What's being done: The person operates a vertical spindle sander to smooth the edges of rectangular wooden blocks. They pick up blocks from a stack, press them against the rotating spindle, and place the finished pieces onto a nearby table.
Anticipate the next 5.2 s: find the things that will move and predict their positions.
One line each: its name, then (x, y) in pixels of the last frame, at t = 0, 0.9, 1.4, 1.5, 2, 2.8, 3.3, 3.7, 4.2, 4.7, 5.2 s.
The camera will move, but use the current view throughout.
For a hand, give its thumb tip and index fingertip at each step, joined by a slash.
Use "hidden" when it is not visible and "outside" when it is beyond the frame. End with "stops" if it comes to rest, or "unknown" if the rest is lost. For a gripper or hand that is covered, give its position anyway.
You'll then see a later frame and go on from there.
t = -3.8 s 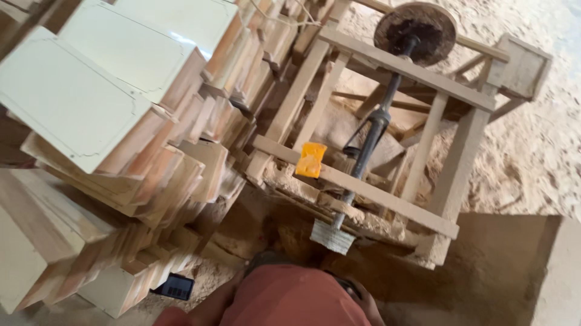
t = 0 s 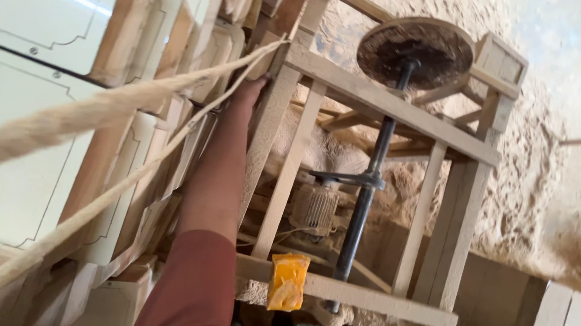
orange wax block: (288, 282) (288, 282) (288, 282) (288, 282) (288, 282) (288, 282) (288, 282) (272, 277) (272, 277) outside hidden
left hand: (272, 68)/(256, 68) outside outside outside outside outside outside (285, 279)/(249, 262) (286, 283)/(262, 263) outside outside
right hand: (335, 316)/(359, 305) outside outside outside outside outside outside outside outside outside outside

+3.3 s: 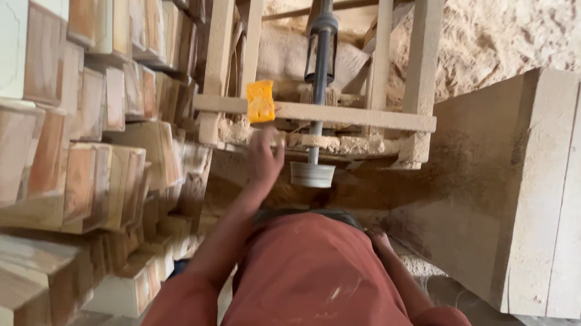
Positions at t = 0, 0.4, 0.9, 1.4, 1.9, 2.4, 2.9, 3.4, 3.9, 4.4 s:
orange wax block: (261, 101) (260, 99) (263, 105) (303, 184) hidden hidden hidden hidden hidden hidden
left hand: (282, 141)/(273, 131) (269, 97)/(239, 92) (270, 100)/(256, 101) (296, 191)/(297, 167) (306, 189)/(310, 171) (311, 188)/(314, 170) (300, 188)/(303, 173) (298, 186)/(301, 167) (296, 182)/(294, 168) (293, 185)/(293, 167)
right hand: (360, 219)/(357, 227) (358, 224)/(355, 223) (359, 234)/(355, 233) (352, 198)/(355, 183) (309, 175)/(308, 165) (313, 171)/(312, 162) (301, 170)/(300, 161) (299, 170)/(298, 159) (290, 171)/(291, 161) (288, 180)/(290, 168)

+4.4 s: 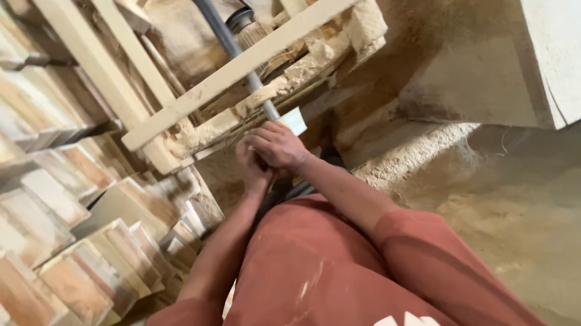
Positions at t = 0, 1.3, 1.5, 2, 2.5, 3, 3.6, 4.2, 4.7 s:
orange wax block: hidden (278, 131) (282, 135) (269, 142) (323, 155) (410, 175) (403, 174) (374, 177) (374, 177)
left hand: (269, 150)/(256, 134) (258, 152)/(246, 140) (267, 156)/(251, 143) (257, 159)/(241, 149) (316, 161)/(298, 116) (335, 146)/(338, 126) (340, 147)/(348, 134) (293, 86)/(302, 77) (281, 126)/(242, 84)
right hand: (257, 151)/(249, 139) (247, 149)/(247, 137) (250, 156)/(250, 145) (236, 160)/(238, 151) (328, 155)/(327, 137) (411, 165)/(410, 176) (404, 169)/(406, 181) (387, 97)/(391, 73) (227, 63)/(187, 86)

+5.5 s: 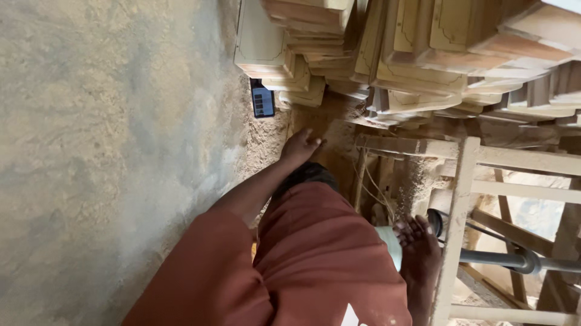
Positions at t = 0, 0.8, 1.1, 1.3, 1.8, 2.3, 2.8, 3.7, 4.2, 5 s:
wooden block with white face: outside outside outside outside (406, 300) (375, 325) (377, 210) (404, 217) (371, 310) (386, 263)
right hand: (429, 228)/(417, 216) (540, 117)/(506, 95) (558, 74)/(497, 69) (521, 125)/(524, 127) outside outside (383, 288)/(370, 250) (380, 264)/(380, 237) outside (414, 306)/(398, 266)

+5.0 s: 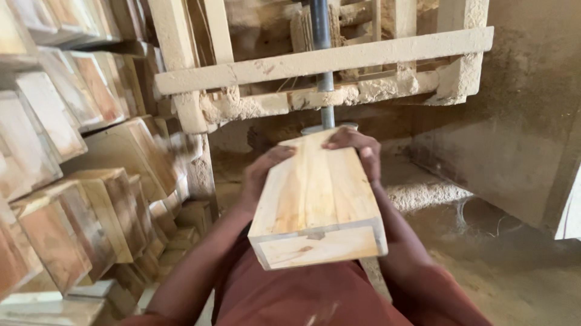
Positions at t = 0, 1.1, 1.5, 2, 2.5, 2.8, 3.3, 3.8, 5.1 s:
wooden block with white face: (318, 199) (329, 177) (411, 177) (292, 192) (333, 205) (315, 200) (315, 197) (349, 170) (270, 172)
left hand: (296, 179)/(293, 155) (266, 164)/(279, 158) (312, 152)/(325, 148) (234, 225)/(219, 183) (311, 184)/(317, 164) (299, 181)/(300, 161) (295, 174)/(298, 158) (296, 205)/(279, 167) (257, 199)/(254, 165)
right hand: (368, 150)/(331, 148) (429, 173)/(391, 160) (548, 190)/(477, 160) (399, 154)/(350, 152) (443, 171)/(395, 143) (388, 175)/(346, 157) (384, 163)/(342, 153) (335, 139)/(310, 134) (354, 158)/(328, 149)

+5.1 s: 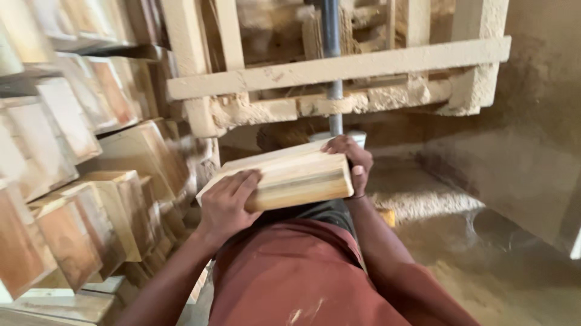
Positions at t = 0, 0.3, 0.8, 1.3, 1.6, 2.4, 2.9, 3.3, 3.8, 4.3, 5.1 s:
wooden block with white face: (277, 178) (242, 185) (298, 251) (376, 217) (333, 209) (315, 119) (510, 137) outside outside outside hidden
left hand: (263, 204)/(261, 171) (239, 215)/(217, 179) (287, 220)/(276, 180) (334, 185)/(337, 160) (315, 157)/(336, 161) (274, 173)/(257, 130) (329, 136)/(350, 124) (355, 134)/(357, 130) (385, 135)/(383, 131) (442, 47)/(475, 69) (186, 147)/(147, 135)
right hand: (361, 169)/(336, 157) (333, 138)/(303, 135) (368, 149)/(330, 144) (423, 183)/(371, 172) (403, 168)/(358, 160) (364, 101)/(340, 91) (532, 152)/(505, 128) outside outside (502, 185)/(515, 124) (395, 163)/(333, 132)

